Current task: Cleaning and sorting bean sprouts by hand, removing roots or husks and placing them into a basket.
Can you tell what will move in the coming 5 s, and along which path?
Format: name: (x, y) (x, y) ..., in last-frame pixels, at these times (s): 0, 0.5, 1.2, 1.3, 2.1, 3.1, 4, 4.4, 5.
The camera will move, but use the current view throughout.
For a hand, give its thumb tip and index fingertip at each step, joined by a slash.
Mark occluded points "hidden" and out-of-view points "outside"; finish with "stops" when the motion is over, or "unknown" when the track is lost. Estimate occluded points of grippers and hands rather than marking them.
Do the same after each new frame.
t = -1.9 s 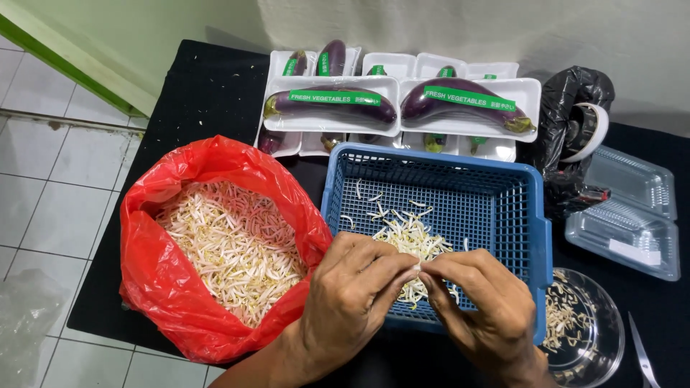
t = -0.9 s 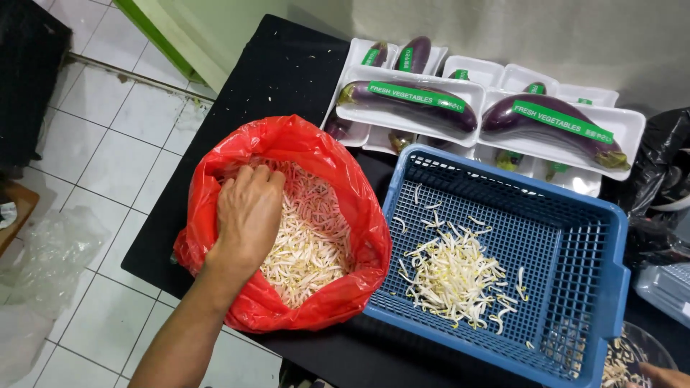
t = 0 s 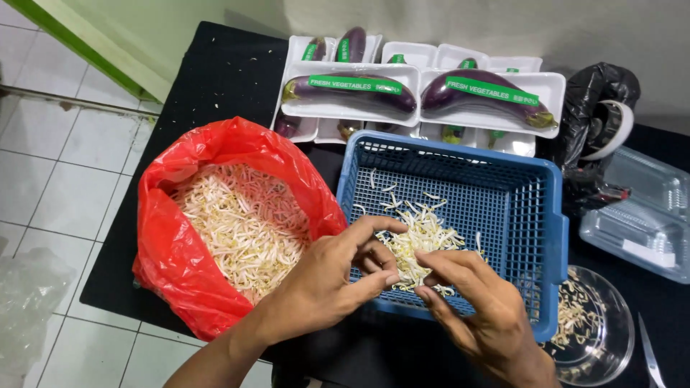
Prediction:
white bean sprout: (392, 279) (421, 278) hidden hidden hidden hidden hidden hidden hidden
left hand: (394, 273)/(405, 230) (425, 280)/(427, 254) (344, 242)/(352, 221) (290, 222)/(300, 202) (243, 180)/(248, 180) (413, 259)/(429, 252) (432, 266)/(431, 261) (417, 264)/(417, 238) (255, 181)/(257, 185)
right hand: (421, 297)/(421, 258) (427, 282)/(431, 271) (583, 280)/(586, 267) (599, 304)/(605, 292) (574, 291)/(584, 263) (449, 266)/(445, 259) (436, 274)/(439, 266) (563, 288)/(550, 296) (568, 290)/(583, 274)

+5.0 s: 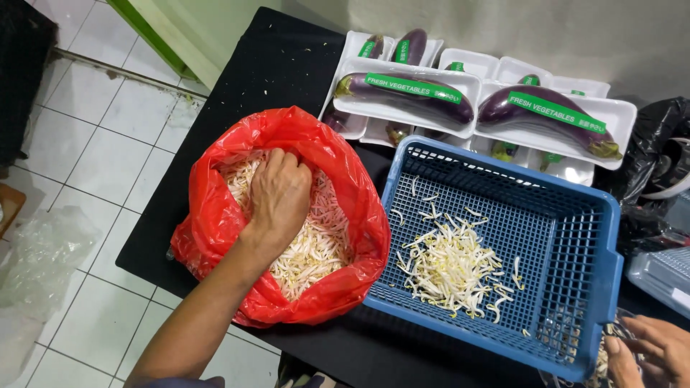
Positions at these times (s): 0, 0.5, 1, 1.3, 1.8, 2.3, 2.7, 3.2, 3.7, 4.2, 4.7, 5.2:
white bean sprout: hidden (336, 208) (464, 290) (469, 290) hidden hidden hidden hidden hidden hidden hidden hidden
small bunch of bean sprouts: hidden hidden hidden hidden hidden hidden hidden hidden (366, 228) (481, 268) (478, 265) (493, 261)
left hand: (296, 174)/(298, 178) (330, 211)/(333, 211) (454, 290)/(457, 288) (474, 296)/(469, 290) (464, 284)/(473, 272) (282, 181)/(294, 166) (290, 178)/(296, 179) (297, 180)/(299, 174) (358, 225)/(357, 219) (468, 263)/(470, 256) (457, 219)/(491, 226) (499, 270)/(497, 263)
right hand: (608, 333)/(626, 318) (549, 327)/(554, 292) (466, 299)/(479, 292) (466, 296)/(477, 290) (533, 329)/(525, 318) (643, 357)/(660, 328) (613, 321)/(634, 289) (604, 304)/(620, 270) (467, 303)/(468, 272) (488, 286)/(495, 260) (498, 276)/(517, 245) (507, 274)/(530, 248)

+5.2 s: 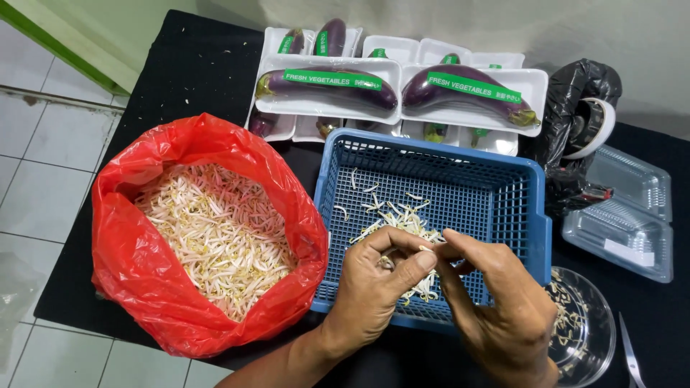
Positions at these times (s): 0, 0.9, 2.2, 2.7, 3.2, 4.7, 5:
small bunch of bean sprouts: (423, 249) (422, 248) (426, 264) (427, 266) (414, 263) (417, 253) (420, 252)
left hand: (431, 256)/(429, 250) (432, 254)/(429, 248) (412, 250)/(441, 227) (421, 243)/(447, 236) (440, 265)/(440, 264) (399, 229)/(435, 228) (427, 253)/(436, 242)
right hand: (437, 260)/(450, 232) (489, 252)/(487, 253) (441, 283)/(438, 269) (440, 277)/(441, 262) (444, 272)/(451, 269) (438, 260)/(440, 254) (441, 259)/(437, 252)

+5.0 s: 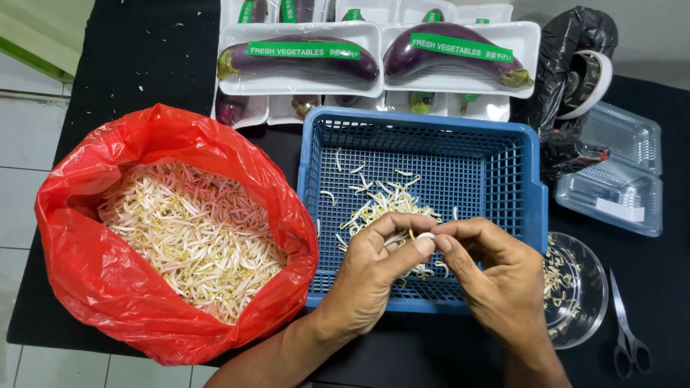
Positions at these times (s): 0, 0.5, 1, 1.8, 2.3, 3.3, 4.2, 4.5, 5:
small bunch of bean sprouts: (415, 236) (413, 240) (432, 233) (421, 243) (415, 241) (409, 244) (424, 244) (432, 243) (409, 244)
left hand: (423, 238)/(432, 224) (433, 242)/(437, 236) (423, 226)/(441, 232) (398, 219)/(437, 213) (392, 217)/(435, 210) (439, 249)/(438, 232) (381, 216)/(441, 221) (389, 221)/(445, 221) (429, 254)/(429, 220)
right hand: (438, 242)/(433, 233) (436, 247)/(445, 238) (492, 259)/(483, 264) (442, 273)/(448, 247) (423, 283)/(429, 260) (454, 250)/(456, 250) (417, 272)/(426, 247) (416, 265)/(430, 247) (437, 259)/(445, 253)

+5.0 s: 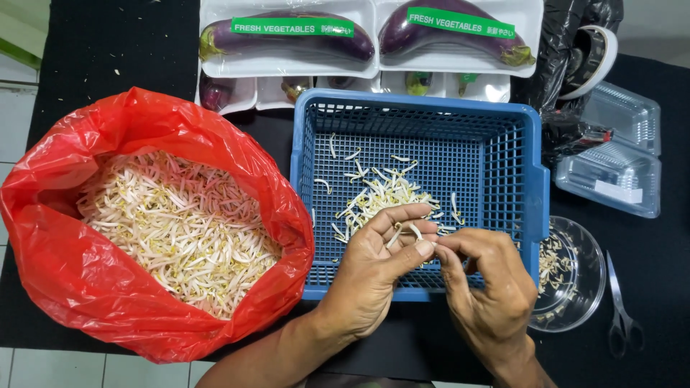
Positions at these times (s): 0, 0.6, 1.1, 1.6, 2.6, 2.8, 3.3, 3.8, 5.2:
white bean sprout: hidden hidden hidden hidden (325, 235) (381, 244) (415, 260) hidden hidden
left hand: (428, 243)/(427, 208) (440, 246)/(432, 215) (433, 217)/(434, 169) (253, 229)/(255, 206) (333, 244)/(337, 232) (391, 254)/(389, 246) (440, 266)/(436, 262) (314, 225)/(313, 203) (406, 274)/(400, 268)
right hand: (436, 248)/(445, 242) (448, 248)/(449, 245) (552, 254)/(541, 261) (582, 254)/(582, 244) (444, 291)/(443, 272) (424, 285)/(427, 253) (440, 263)/(444, 269) (576, 274)/(566, 272) (409, 275)/(416, 264)

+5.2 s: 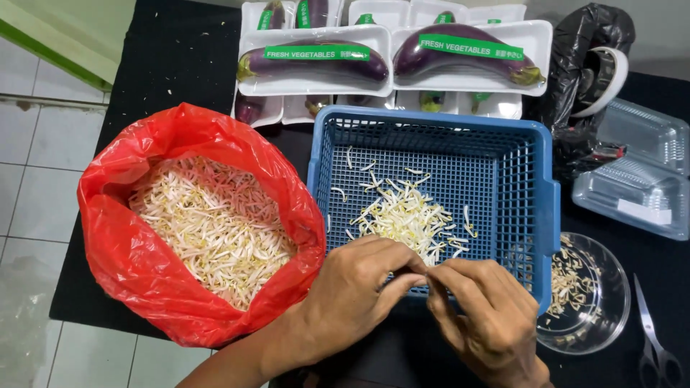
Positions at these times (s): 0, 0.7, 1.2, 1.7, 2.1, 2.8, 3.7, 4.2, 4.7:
pinch of bean sprouts: hidden hidden hidden (270, 210) (391, 282) (405, 284) (419, 274) (427, 269) (450, 270)
left hand: (422, 279)/(416, 272) (322, 218)/(321, 203) (226, 193)/(232, 198) (270, 208)/(270, 187) (391, 266)/(399, 240) (411, 264)/(420, 242) (403, 237)/(409, 214) (434, 263)/(422, 259) (452, 251)/(440, 251)
right hand: (426, 280)/(433, 269) (614, 316)/(606, 299) (553, 267)/(570, 246) (428, 278)/(426, 254) (404, 273)/(404, 248) (460, 262)/(452, 275) (430, 272)/(431, 267) (442, 268)/(438, 265) (484, 257)/(477, 265)

